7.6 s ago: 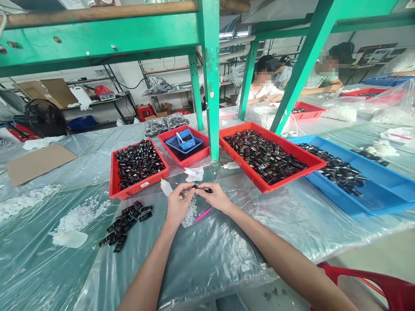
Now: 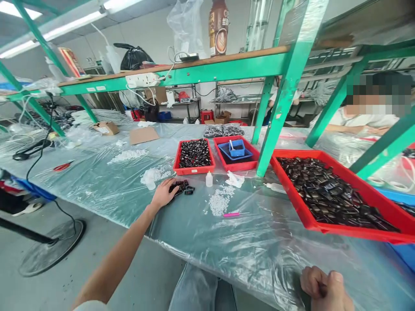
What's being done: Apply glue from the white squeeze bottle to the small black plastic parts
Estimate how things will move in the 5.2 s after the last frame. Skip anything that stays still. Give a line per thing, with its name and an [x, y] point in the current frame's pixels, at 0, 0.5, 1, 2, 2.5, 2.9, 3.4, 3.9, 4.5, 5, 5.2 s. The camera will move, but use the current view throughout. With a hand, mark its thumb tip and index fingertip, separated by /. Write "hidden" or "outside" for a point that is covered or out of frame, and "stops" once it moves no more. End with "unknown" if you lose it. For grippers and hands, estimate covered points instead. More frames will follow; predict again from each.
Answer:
small black plastic part: hidden hidden hidden hidden [250, 194] [235, 202] [243, 195] [240, 189] [236, 191] stops
left hand: [180, 186]/[180, 180] [190, 201]/[191, 192] [190, 202]/[189, 200] [220, 213]/[224, 211] [238, 212]/[237, 212] [203, 169]/[203, 168] [209, 182]/[209, 177] [212, 180]/[209, 175] [213, 175]/[212, 182] [215, 178]/[215, 182] [215, 178]/[215, 182]
right hand: [337, 273]/[318, 298] [316, 279]/[308, 303] [310, 279]/[308, 302] [222, 204]/[215, 205] [245, 190]/[243, 197] [231, 198]/[229, 199] [242, 198]/[238, 193] [241, 190]/[238, 190] [236, 193]/[235, 193] [233, 194]/[232, 194] [233, 195]/[232, 194]

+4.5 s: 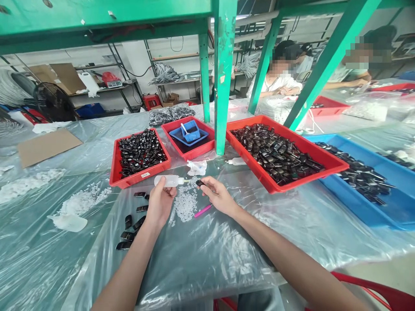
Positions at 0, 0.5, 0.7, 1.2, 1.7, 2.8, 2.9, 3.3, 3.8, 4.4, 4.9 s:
white squeeze glue bottle: [170, 181] [169, 182] [170, 183] [170, 184] [170, 184] [169, 183] [169, 183] [169, 184] [168, 184] [169, 184] [156, 179]
small black plastic part: [200, 183] [198, 186] [197, 187] [195, 190] [194, 191] [194, 189] [194, 189] [195, 189] [195, 190] [195, 189] [215, 186]
left hand: [165, 175]/[168, 183] [169, 178]/[173, 182] [169, 178]/[173, 181] [169, 179]/[173, 184] [170, 179]/[173, 185] [169, 178]/[172, 184] [169, 178]/[172, 185] [168, 179]/[172, 186] [168, 179]/[173, 186] [168, 178]/[173, 183] [149, 173]/[155, 179]
right hand: [200, 185]/[199, 185] [197, 189]/[197, 188] [197, 189]/[197, 188] [195, 192]/[193, 191] [195, 193]/[192, 192] [196, 191]/[193, 187] [195, 192]/[193, 186] [196, 193]/[194, 187] [195, 194]/[194, 188] [195, 194]/[194, 188] [215, 189]/[210, 187]

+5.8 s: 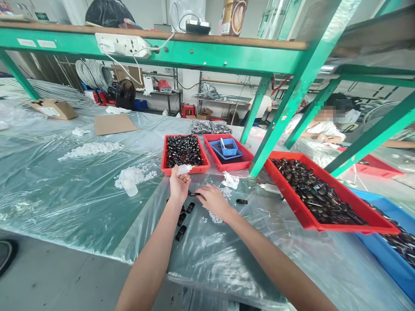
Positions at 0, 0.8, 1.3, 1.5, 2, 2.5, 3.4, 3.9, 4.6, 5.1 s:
white squeeze glue bottle: [184, 169] [194, 173] [198, 175] [198, 174] [199, 175] [204, 177] [209, 182] stops
small black plastic part: [194, 194] [232, 199] [231, 202] [230, 206] [232, 203] [229, 192] stops
left hand: [177, 163]/[183, 170] [191, 166]/[194, 173] [194, 167]/[198, 174] [195, 168]/[198, 174] [195, 168]/[199, 175] [201, 170]/[204, 177] [211, 176]/[209, 183] stops
right hand: [199, 196]/[195, 195] [228, 198]/[222, 197] [224, 201]/[223, 205] [221, 204]/[222, 210] [224, 200]/[223, 205] [228, 197]/[226, 194] [229, 195]/[224, 193] [230, 195]/[224, 193] [229, 195]/[224, 193] [230, 194]/[225, 190]

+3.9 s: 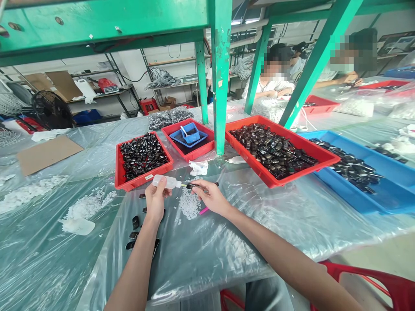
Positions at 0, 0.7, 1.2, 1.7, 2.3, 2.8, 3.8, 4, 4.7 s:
white squeeze glue bottle: [167, 182] [167, 182] [166, 181] [165, 181] [165, 182] [165, 181] [161, 180] [155, 179] [141, 179]
small black plastic part: [191, 186] [191, 186] [191, 184] [191, 184] [190, 186] [191, 185] [196, 179] [204, 178] [221, 191]
left hand: [165, 177]/[170, 184] [165, 176]/[169, 183] [164, 176]/[168, 182] [164, 177]/[168, 182] [163, 177]/[167, 183] [163, 177]/[167, 182] [157, 175]/[163, 180] [149, 175]/[155, 179] [130, 175]/[140, 179]
right hand: [192, 187]/[188, 186] [191, 188]/[188, 186] [192, 187]/[188, 182] [191, 188]/[189, 182] [192, 189]/[189, 184] [192, 189]/[189, 183] [197, 182]/[195, 177] [205, 182]/[201, 178] [184, 206]/[181, 206]

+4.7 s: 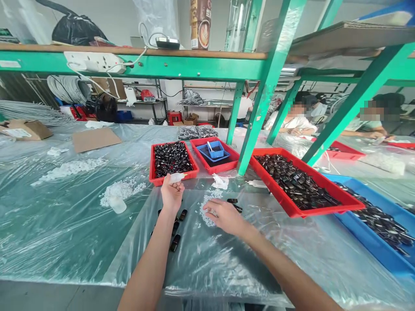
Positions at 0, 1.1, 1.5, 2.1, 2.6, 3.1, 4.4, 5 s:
white squeeze glue bottle: [176, 178] [181, 179] [189, 181] [190, 182] [196, 185] [197, 186] stops
small black plastic part: [184, 215] [226, 199] [227, 204] [228, 196] [221, 193] stops
left hand: [170, 172]/[176, 178] [176, 173]/[181, 179] [184, 175]/[188, 182] [186, 176]/[190, 182] [194, 179]/[196, 184] [197, 180]/[198, 186] [200, 182]/[201, 187] [200, 182]/[200, 188]
right hand: [208, 212]/[204, 212] [225, 191]/[221, 197] [219, 200]/[222, 210] [224, 197]/[220, 192] [219, 196]/[215, 195] stops

